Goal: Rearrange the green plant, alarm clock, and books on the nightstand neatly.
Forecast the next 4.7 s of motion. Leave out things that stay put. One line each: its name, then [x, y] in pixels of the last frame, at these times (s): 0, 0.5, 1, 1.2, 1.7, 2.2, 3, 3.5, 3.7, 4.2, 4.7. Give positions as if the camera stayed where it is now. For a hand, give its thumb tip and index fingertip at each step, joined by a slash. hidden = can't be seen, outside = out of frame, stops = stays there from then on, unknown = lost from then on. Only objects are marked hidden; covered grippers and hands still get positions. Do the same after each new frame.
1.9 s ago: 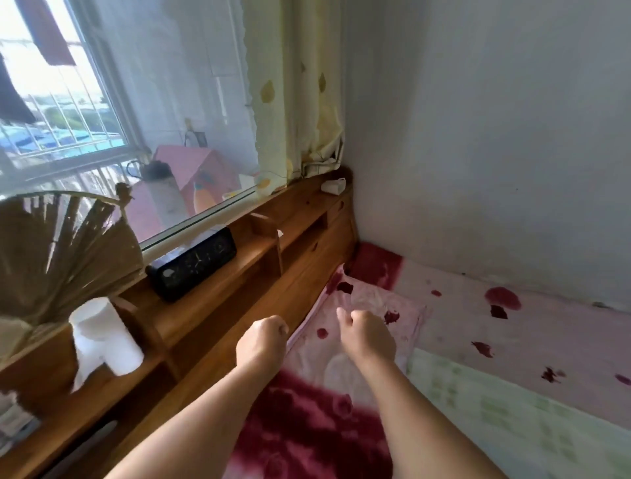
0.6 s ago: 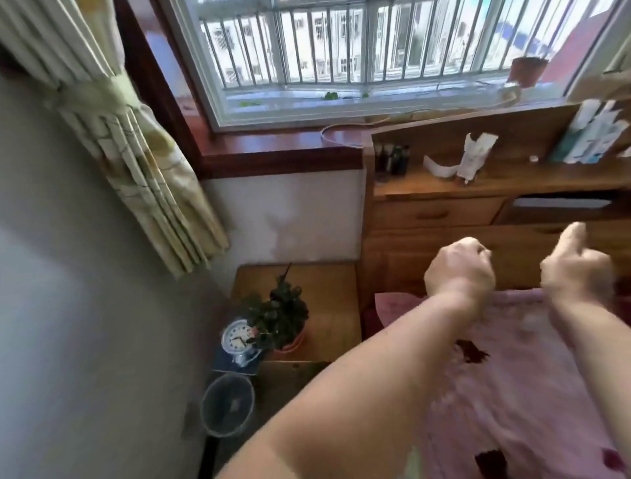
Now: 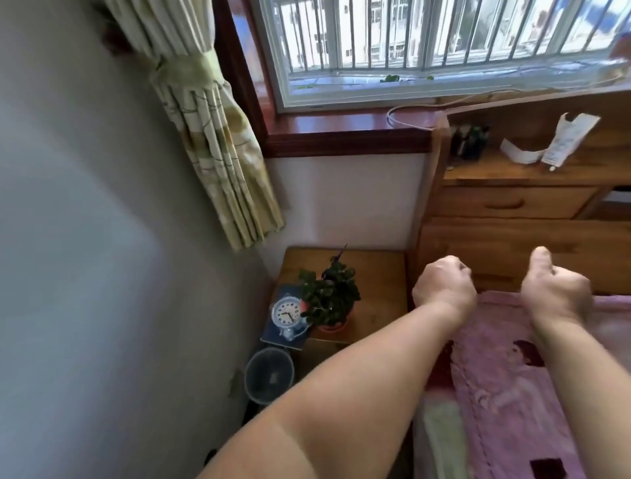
green plant in a red pot: [329, 296] [329, 296] [329, 296] [329, 296] [329, 296] [329, 296] [327, 294] [333, 288] [335, 286] [340, 281] [339, 280]
right hand: [544, 244]/[526, 281] [490, 255]/[488, 299] [348, 205]/[348, 241] [340, 204]/[340, 236] [370, 218]/[359, 235] [375, 238]/[357, 255] [353, 264]/[337, 281] unknown

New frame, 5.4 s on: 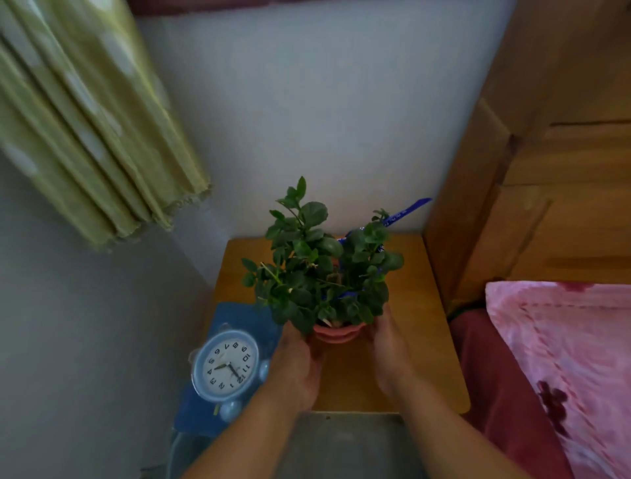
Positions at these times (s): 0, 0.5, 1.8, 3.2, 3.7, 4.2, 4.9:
green plant in a red pot: [330, 277] [322, 243] [311, 216] stops
light blue alarm clock: [228, 365] [228, 365] [228, 365] [228, 365] [223, 365] [225, 359] [223, 333]
left hand: [316, 313]/[329, 305] [298, 269]/[314, 262] [285, 238]/[304, 245] [188, 300]/[183, 287] [193, 363]/[204, 370] [196, 365]/[210, 365] [208, 343]/[180, 314]
right hand: [373, 295]/[364, 280] [365, 255]/[350, 254] [354, 235]/[341, 239] [291, 290]/[311, 281] [253, 346]/[261, 336] [255, 347]/[257, 338] [232, 317]/[209, 288]

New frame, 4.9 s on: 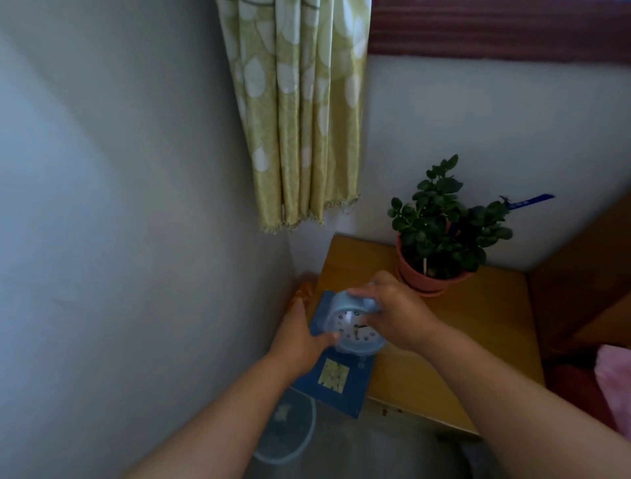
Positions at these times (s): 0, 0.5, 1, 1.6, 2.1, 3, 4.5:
light blue alarm clock: [355, 324] [352, 319] [352, 311] [352, 269] [356, 257] stops
left hand: [342, 329]/[314, 296] [347, 331]/[339, 308] [346, 321]/[345, 316] [345, 276]/[337, 256] [348, 263]/[340, 242] [347, 260]/[337, 236] [330, 352]/[323, 338]
right hand: [364, 312]/[346, 283] [347, 315]/[346, 238] [370, 310]/[372, 288] [366, 296]/[378, 263] [371, 290]/[379, 256] [370, 295]/[381, 251] [365, 351]/[370, 329]

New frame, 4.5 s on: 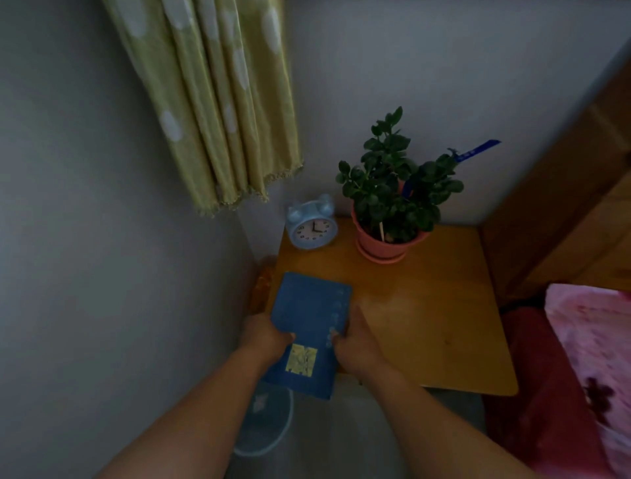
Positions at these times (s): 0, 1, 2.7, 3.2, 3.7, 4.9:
blue book: [309, 332] [314, 341] [457, 309] [465, 289] [462, 258] [470, 250]
left hand: [296, 336]/[287, 323] [326, 319]/[306, 309] [436, 364]/[436, 304] [437, 321]/[443, 286] [432, 294]/[438, 259] [364, 227]/[364, 226]
right hand: [331, 329]/[333, 306] [350, 343]/[358, 313] [463, 368]/[460, 302] [481, 329]/[461, 286] [481, 297]/[462, 256] [421, 222]/[418, 206]

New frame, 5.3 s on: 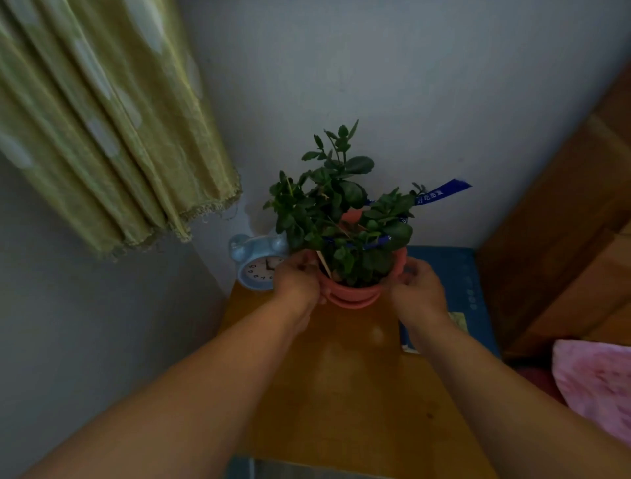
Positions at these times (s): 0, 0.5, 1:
right hand: [379, 271]/[392, 255] [394, 251]/[389, 234] [401, 241]/[406, 234]

